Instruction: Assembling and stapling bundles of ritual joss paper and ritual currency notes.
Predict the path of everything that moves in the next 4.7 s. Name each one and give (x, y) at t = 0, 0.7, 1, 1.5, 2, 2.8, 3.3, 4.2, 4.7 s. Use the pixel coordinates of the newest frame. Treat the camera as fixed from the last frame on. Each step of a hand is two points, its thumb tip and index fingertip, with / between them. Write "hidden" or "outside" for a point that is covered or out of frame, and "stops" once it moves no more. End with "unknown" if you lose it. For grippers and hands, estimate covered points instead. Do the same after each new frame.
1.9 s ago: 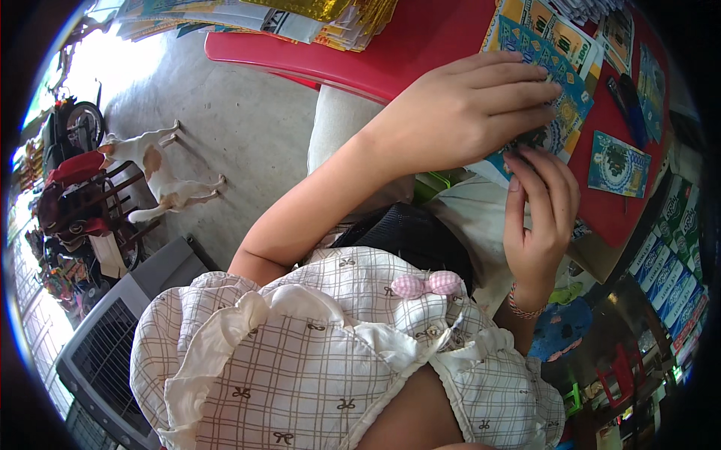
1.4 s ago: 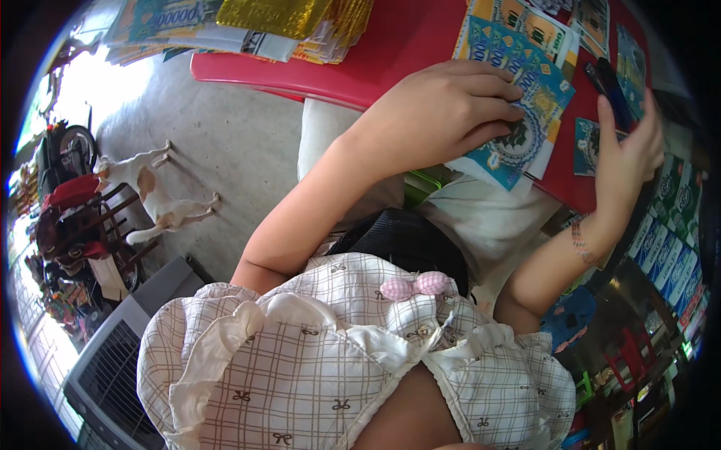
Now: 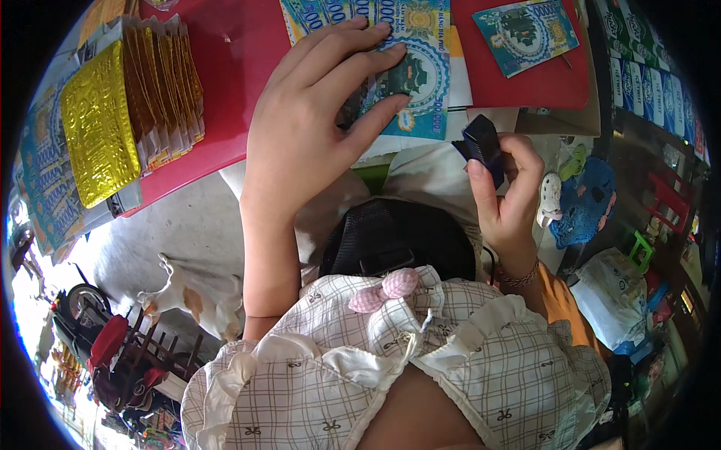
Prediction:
blue and black stapler: (481, 150) (430, 148) (406, 141) (409, 162) (407, 160) (438, 167) (415, 160) (387, 167) (369, 176)
right hand: (461, 166)/(494, 135) (429, 177)/(426, 149) (403, 168)/(397, 146) (402, 189)/(395, 166) (404, 190)/(392, 166) (433, 194)/(419, 169) (404, 191)/(406, 167) (391, 199)/(404, 159) (371, 223)/(382, 167)

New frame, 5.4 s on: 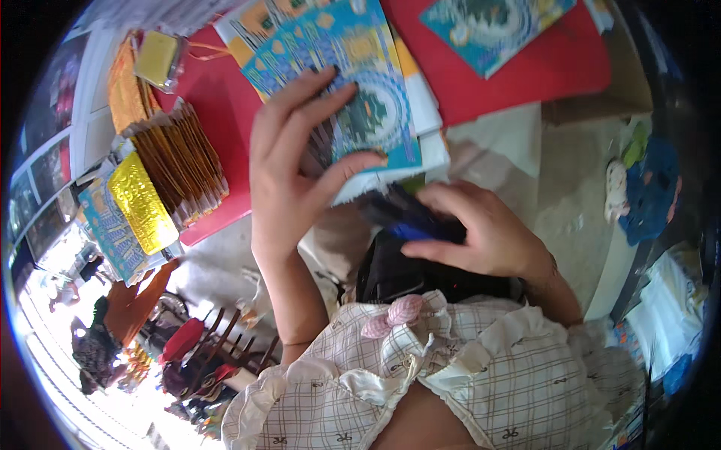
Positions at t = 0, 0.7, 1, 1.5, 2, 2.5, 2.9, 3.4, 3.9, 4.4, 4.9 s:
blue and black stapler: (408, 219) outside outside stops
bundle of joss paper with fanned blue notes: (349, 84) (293, 70) (282, 85) (274, 80) (278, 79) (325, 116) (266, 112) stops
plastic packet of gold foil cards: (158, 58) (158, 58) (158, 58) (148, 65) (127, 63) (259, 74) (254, 59) (252, 57) (234, 71) (223, 82) (237, 77)
left hand: (374, 159)/(349, 92) (385, 156)/(355, 91) (391, 163)/(359, 92) (396, 161)/(359, 94) (393, 162)/(358, 95) (393, 164)/(357, 98) (346, 146)/(283, 87) (284, 82)/(188, 43) (264, 80)/(165, 65) (257, 86)/(140, 88) (264, 79)/(154, 70)
right hand: (411, 253)/(416, 199) outside (218, 53)/(206, 36) (181, 49)/(172, 51) (131, 45)/(133, 26) outside/(307, 5) outside outside (283, 21)/(248, 29) (262, 59)/(228, 50) (270, 86)/(251, 80)

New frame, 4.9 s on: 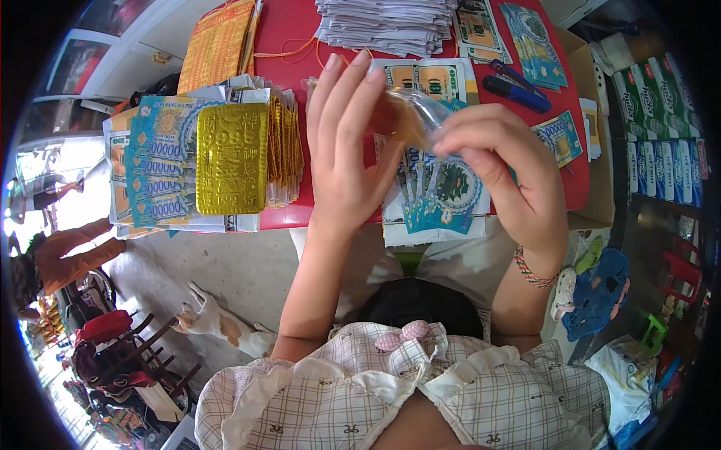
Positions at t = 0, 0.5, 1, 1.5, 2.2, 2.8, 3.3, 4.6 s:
bundle of joss paper with fanned blue notes: (431, 163) (431, 163) (431, 163) (431, 163) (431, 163) (431, 163) (431, 163) (433, 143)
plastic packet of gold foil cards: (389, 115) (409, 116) (413, 121) (290, 3) (238, 15) stops
folded gold foil card: hidden hidden (443, 124) (578, 138) (490, 214) (499, 230) (543, 300) (474, 237)
left hand: (398, 128)/(379, 67) (403, 128)/(382, 70) (408, 130)/(393, 74) unknown
right hand: (459, 149)/(446, 137) (468, 139)/(461, 112) (451, 135)/(458, 128) (615, 165)/(603, 157) (524, 184)/(535, 158) (516, 246)/(550, 165) (589, 317)/(566, 291) (522, 229)/(519, 222)

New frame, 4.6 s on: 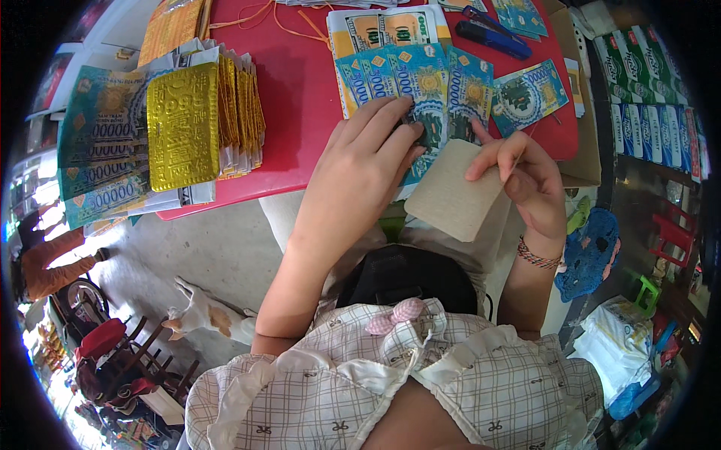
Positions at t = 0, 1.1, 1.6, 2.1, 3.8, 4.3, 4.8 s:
bundle of joss paper with fanned blue notes: (406, 90) (404, 84) (410, 101) (412, 104) (407, 102) (407, 103) (404, 99)
folded gold foil card: (460, 189) (428, 196) (485, 225) (463, 216) (420, 169) (414, 164) (416, 164)
left hand: (414, 152)/(414, 128) (397, 150)/(410, 120) (411, 155)/(410, 125) (409, 155)/(412, 121) (368, 140)/(410, 117) (352, 142)/(409, 116) (351, 138)/(410, 113)
right hand: (513, 176)/(508, 171) (479, 194)/(466, 157) (507, 250)/(509, 231) (481, 231)/(489, 223) (425, 191)/(399, 201) (427, 179)/(395, 191) (431, 178)/(400, 184)

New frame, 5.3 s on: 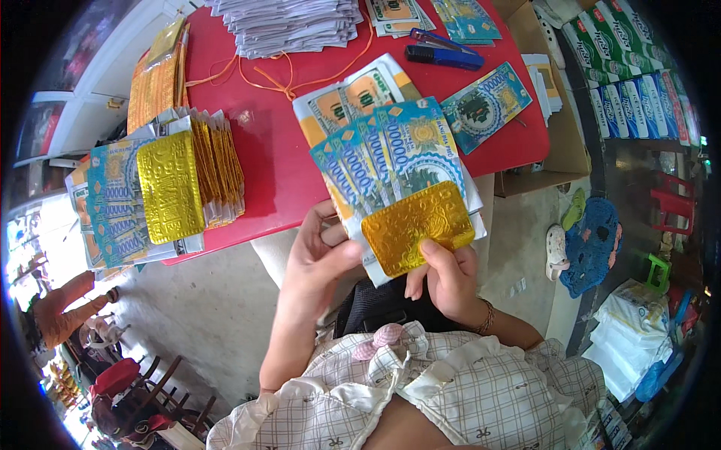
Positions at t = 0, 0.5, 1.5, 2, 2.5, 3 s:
blue and black stapler: (444, 56) (441, 6) hidden hidden hidden hidden
bundle of joss paper with fanned blue notes: (385, 163) (405, 26) hidden hidden hidden hidden
folded gold foil card: (417, 227) (489, 142) hidden hidden hidden hidden
left hand: (350, 245)/(349, 204) (425, 120)/(376, 32) unknown
right hand: (426, 241)/(408, 262) (472, 123)/(483, 79) unknown

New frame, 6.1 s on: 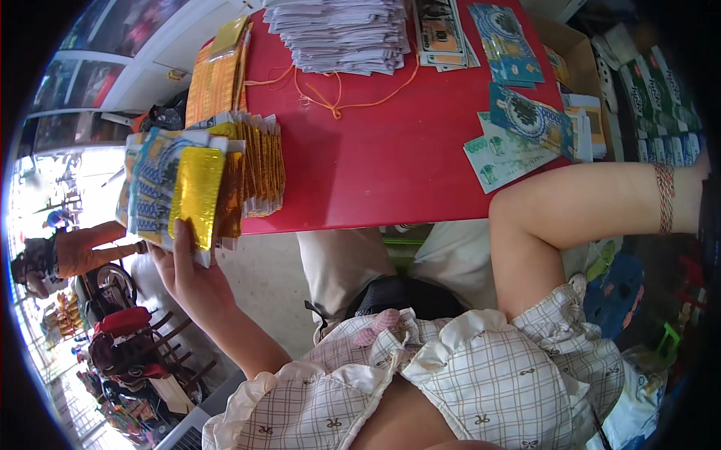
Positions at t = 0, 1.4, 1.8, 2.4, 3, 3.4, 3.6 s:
blue and black stapler: hidden hidden hidden hidden (394, 150) (431, 159) (431, 159)
bundle of joss paper with fanned blue notes: (171, 186) (183, 172) stops
folded gold foil card: (196, 197) (221, 165) stops
left hand: (178, 229)/(152, 217) (253, 252)/(270, 198) (257, 238)/(254, 207) (534, 175)/(554, 150) (350, 169)/(351, 147) (523, 155)/(542, 118) (525, 158)/(544, 120)

